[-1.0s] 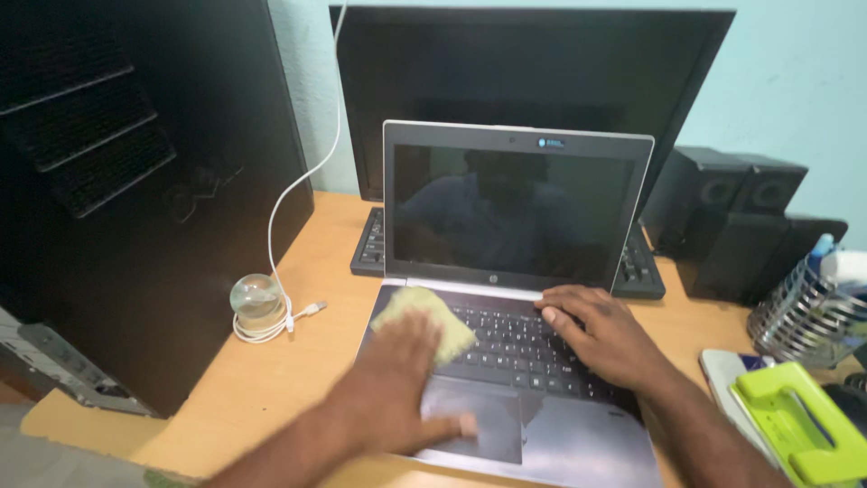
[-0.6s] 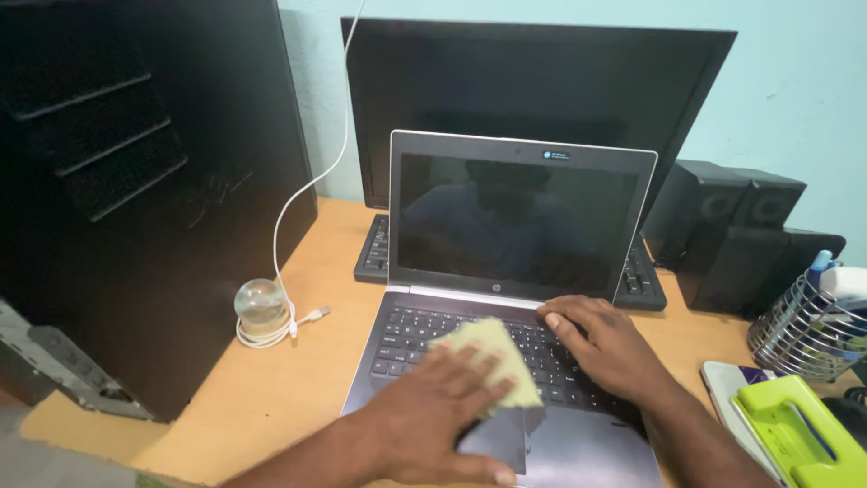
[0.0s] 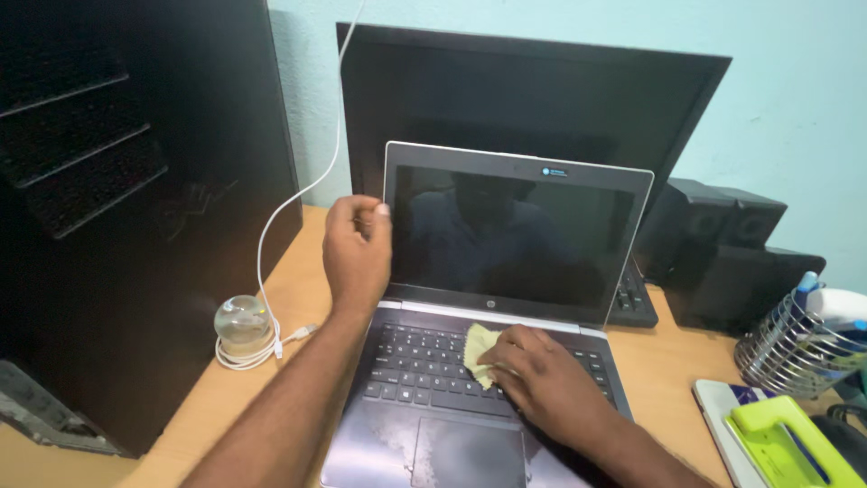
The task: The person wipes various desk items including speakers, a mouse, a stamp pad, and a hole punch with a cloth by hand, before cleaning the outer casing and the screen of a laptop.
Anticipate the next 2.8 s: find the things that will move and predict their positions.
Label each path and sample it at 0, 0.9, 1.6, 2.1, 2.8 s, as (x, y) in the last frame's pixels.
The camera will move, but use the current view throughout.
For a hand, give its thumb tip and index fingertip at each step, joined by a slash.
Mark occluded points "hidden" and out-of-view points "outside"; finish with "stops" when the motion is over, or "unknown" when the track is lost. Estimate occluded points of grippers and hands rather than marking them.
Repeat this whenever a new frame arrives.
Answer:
yellow-green cloth: (488, 355) (421, 267) (449, 211) (402, 212) (540, 192)
left hand: (387, 214)/(380, 215) (390, 233)/(406, 225) (470, 284)/(417, 204) (468, 284)/(415, 205) (473, 290)/(433, 212)
right hand: (494, 379)/(487, 364) (434, 293)/(418, 240) (447, 273)/(434, 216) (414, 256)/(406, 197) (481, 254)/(517, 199)

